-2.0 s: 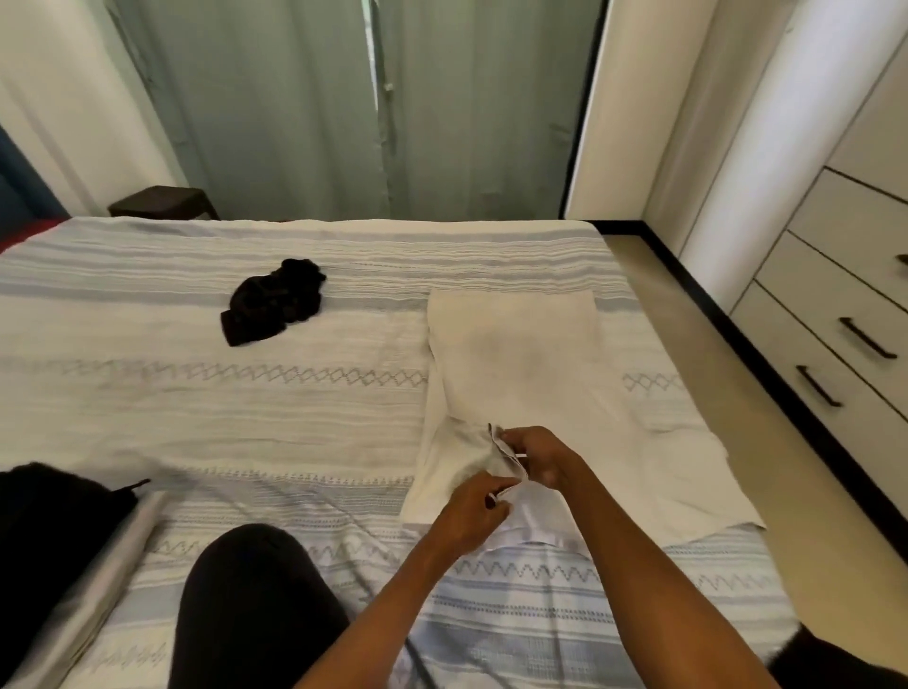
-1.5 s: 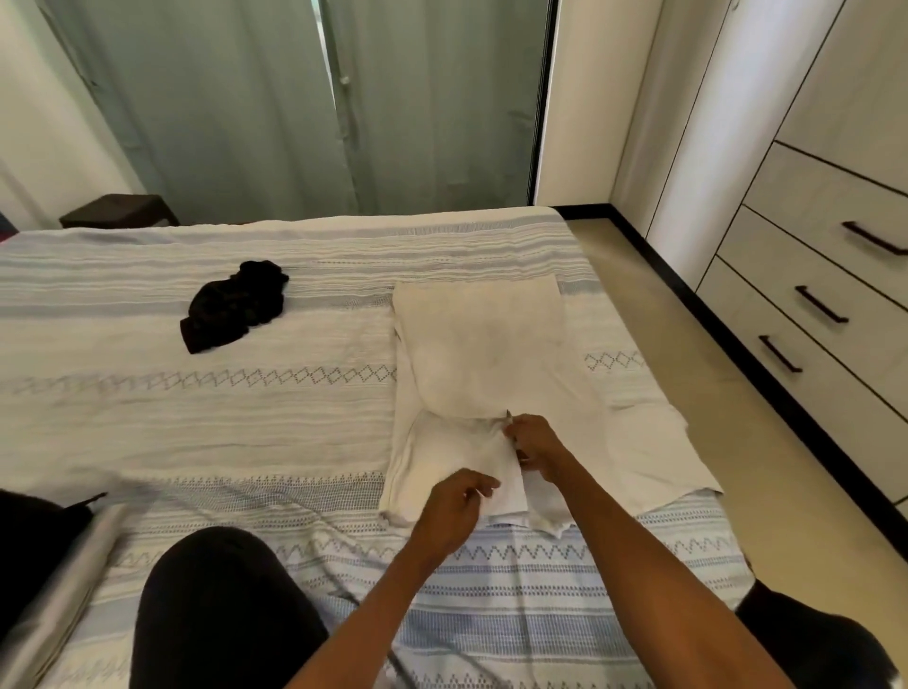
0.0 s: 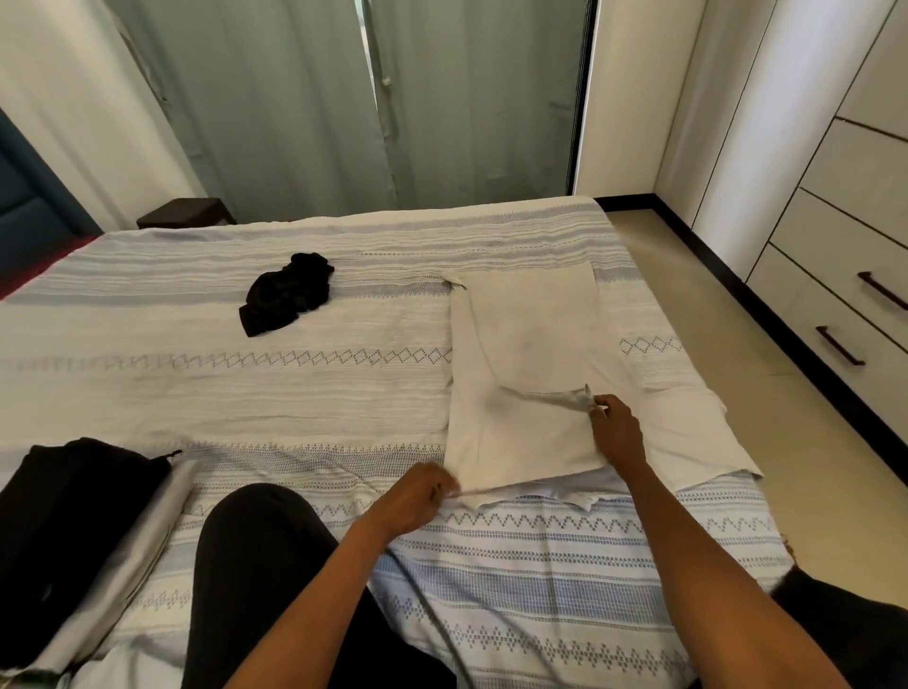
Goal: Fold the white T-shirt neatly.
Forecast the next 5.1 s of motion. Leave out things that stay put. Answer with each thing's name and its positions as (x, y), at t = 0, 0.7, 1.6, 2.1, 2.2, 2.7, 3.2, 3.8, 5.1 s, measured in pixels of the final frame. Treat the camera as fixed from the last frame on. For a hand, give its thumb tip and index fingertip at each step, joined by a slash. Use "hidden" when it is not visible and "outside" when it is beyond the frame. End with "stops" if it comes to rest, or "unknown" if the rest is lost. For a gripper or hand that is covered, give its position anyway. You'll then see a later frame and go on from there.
white T-shirt with blue print: (550, 386) (555, 384) (561, 374) (539, 352) (537, 343) (536, 321) (541, 332) (549, 367) (553, 375)
left hand: (429, 493)/(450, 492) (454, 482)/(457, 485) (474, 398)/(471, 395) (431, 300)/(432, 295) (429, 287)/(429, 280) (468, 255)/(459, 267) (465, 266)/(458, 271) (470, 301)/(467, 295) (532, 418)/(534, 414)
right hand: (596, 413)/(593, 406) (598, 426)/(601, 409) (514, 383)/(528, 371) (462, 293)/(469, 286) (450, 283)/(461, 276) (479, 260)/(476, 272) (483, 280)/(477, 277) (480, 305)/(485, 296) (584, 395)/(592, 396)

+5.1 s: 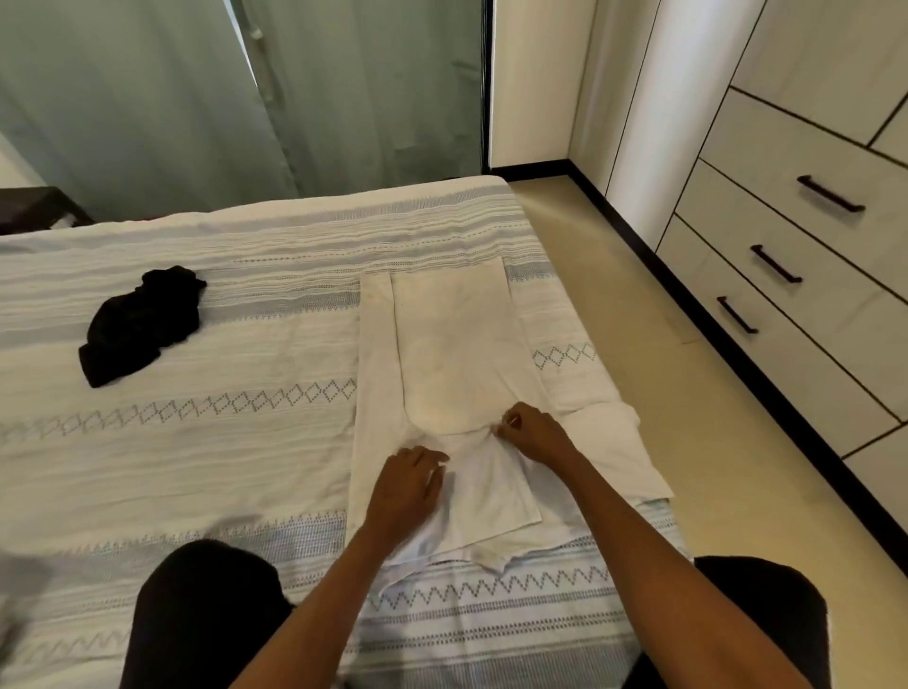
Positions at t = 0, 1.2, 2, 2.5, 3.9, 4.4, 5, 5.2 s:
white T-shirt with blue print: (461, 412) (461, 411) (458, 412) (462, 411) (430, 409) stops
left hand: (439, 469)/(443, 461) (385, 517)/(398, 511) (401, 508)/(382, 478) (495, 472)/(501, 443) (446, 425)/(441, 432) (451, 425)/(445, 424) stops
right hand: (496, 430)/(505, 428) (404, 429)/(403, 428) (420, 489)/(427, 454) (584, 480)/(581, 462) (451, 568)/(444, 555) (461, 545)/(458, 528) (457, 546)/(455, 524) (451, 527)/(459, 528)

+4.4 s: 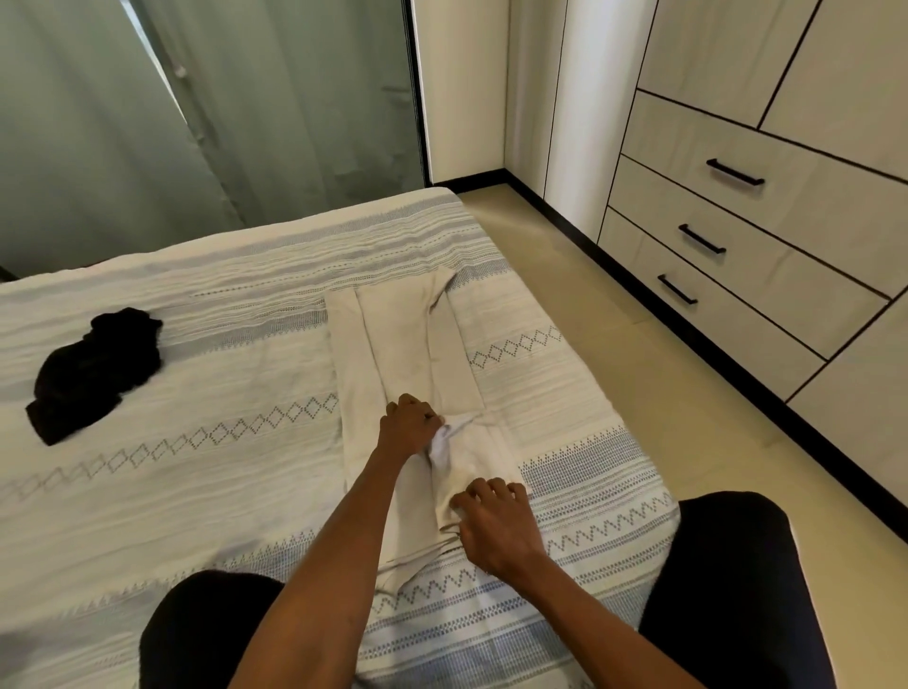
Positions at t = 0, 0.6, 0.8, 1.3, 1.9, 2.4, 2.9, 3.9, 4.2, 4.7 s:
white T-shirt with blue print: (417, 405) (415, 405) (415, 404) (413, 402) (414, 406) (417, 411) (418, 407) (410, 398) (404, 381) (401, 359)
left hand: (438, 420)/(432, 421) (436, 420)/(431, 421) (434, 418)/(432, 421) (432, 420)/(425, 407) (464, 480)/(457, 454) (449, 525)/(448, 516) (453, 504)/(446, 467) (425, 311)/(419, 307) (438, 289)/(428, 295) (396, 288)/(393, 298)
right hand: (467, 528)/(461, 514) (463, 530)/(457, 511) (455, 513)/(462, 513) (446, 505)/(440, 495) (518, 527)/(531, 495) (523, 531)/(541, 533) (508, 529)/(504, 517) (451, 295)/(452, 286) (439, 270)/(446, 259) (420, 275)/(410, 266)

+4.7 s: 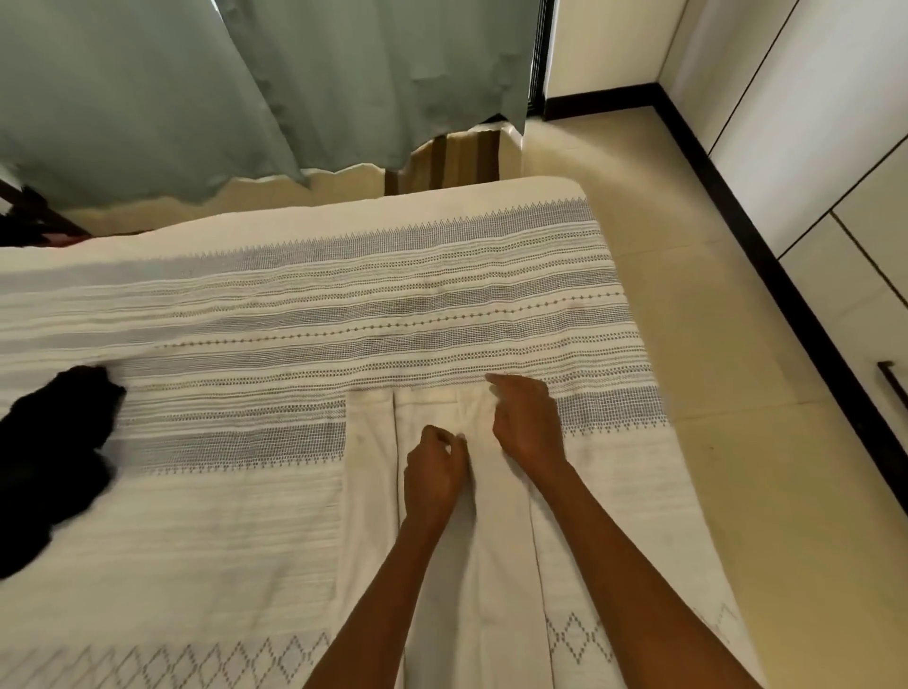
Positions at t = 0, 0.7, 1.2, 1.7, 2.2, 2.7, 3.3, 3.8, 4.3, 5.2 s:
white T-shirt with blue print: (443, 611) (442, 663) outside outside outside outside outside (432, 688) (440, 595) (428, 656)
left hand: (458, 434)/(451, 445) (483, 515)/(464, 539) (465, 687)/(462, 685) outside outside outside outside (301, 578)/(318, 581) (331, 475)/(332, 479) outside
right hand: (504, 408)/(491, 378) (525, 456)/(537, 440) outside/(533, 669) outside outside outside outside (495, 552)/(518, 596) (510, 458)/(510, 457) outside

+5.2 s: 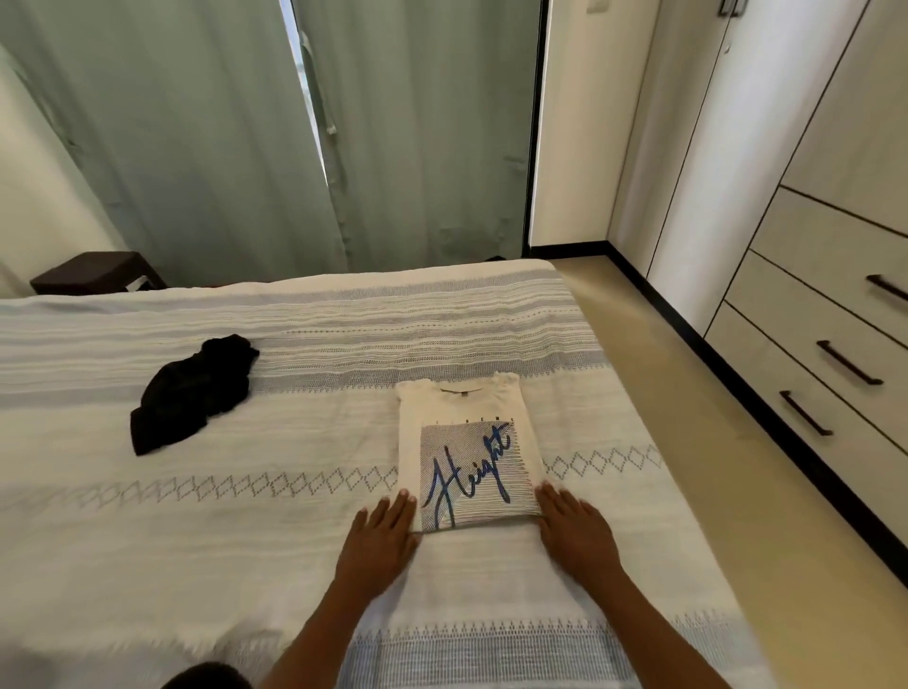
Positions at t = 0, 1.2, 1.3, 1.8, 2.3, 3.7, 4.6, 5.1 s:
white T-shirt with blue print: (467, 452) (482, 468) (488, 502) (491, 546) (493, 559) (486, 569) outside hidden
left hand: (415, 530)/(405, 518) (370, 425)/(387, 426) (362, 402)/(373, 425) (406, 421)/(410, 438) (401, 553)/(423, 554) (443, 531)/(436, 513) outside unknown
right hand: (540, 536)/(543, 514) (582, 404)/(570, 398) (588, 387)/(577, 381) (557, 414)/(556, 426) (578, 527)/(567, 550) (504, 515)/(516, 507) outside outside

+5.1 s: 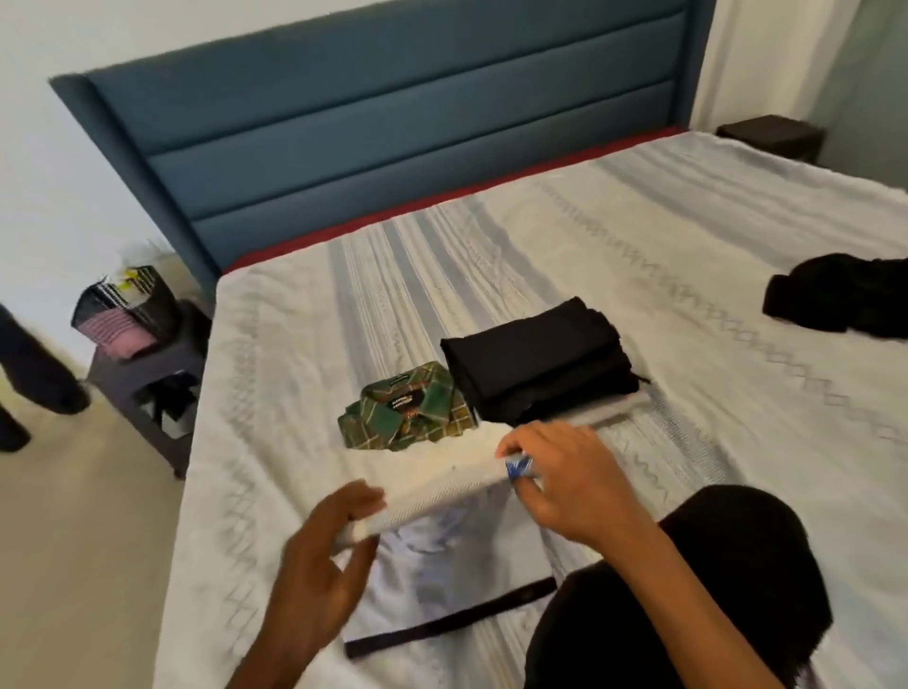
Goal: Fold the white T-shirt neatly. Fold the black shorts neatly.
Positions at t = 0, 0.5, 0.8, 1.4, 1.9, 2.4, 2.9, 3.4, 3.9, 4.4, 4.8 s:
white T-shirt with blue print: (433, 480) (437, 590) (438, 576) (417, 603) hidden hidden hidden hidden hidden hidden hidden
black shorts: (844, 294) (844, 294) (844, 294) (844, 294) (844, 294) (844, 294) (878, 341) outside outside outside outside
left hand: (374, 530)/(372, 495) (424, 610)/(411, 549) (420, 581)/(412, 532) (521, 510)/(517, 468) (787, 361)/(770, 326) (767, 391)/(753, 355) (767, 389)/(749, 356) outside outside outside outside
right hand: (516, 480)/(501, 456) (469, 603)/(459, 534) (459, 598)/(462, 527) (550, 467)/(543, 431) (832, 384)/(863, 354) (844, 361)/(877, 315) (880, 389)/(875, 379) outside outside outside outside

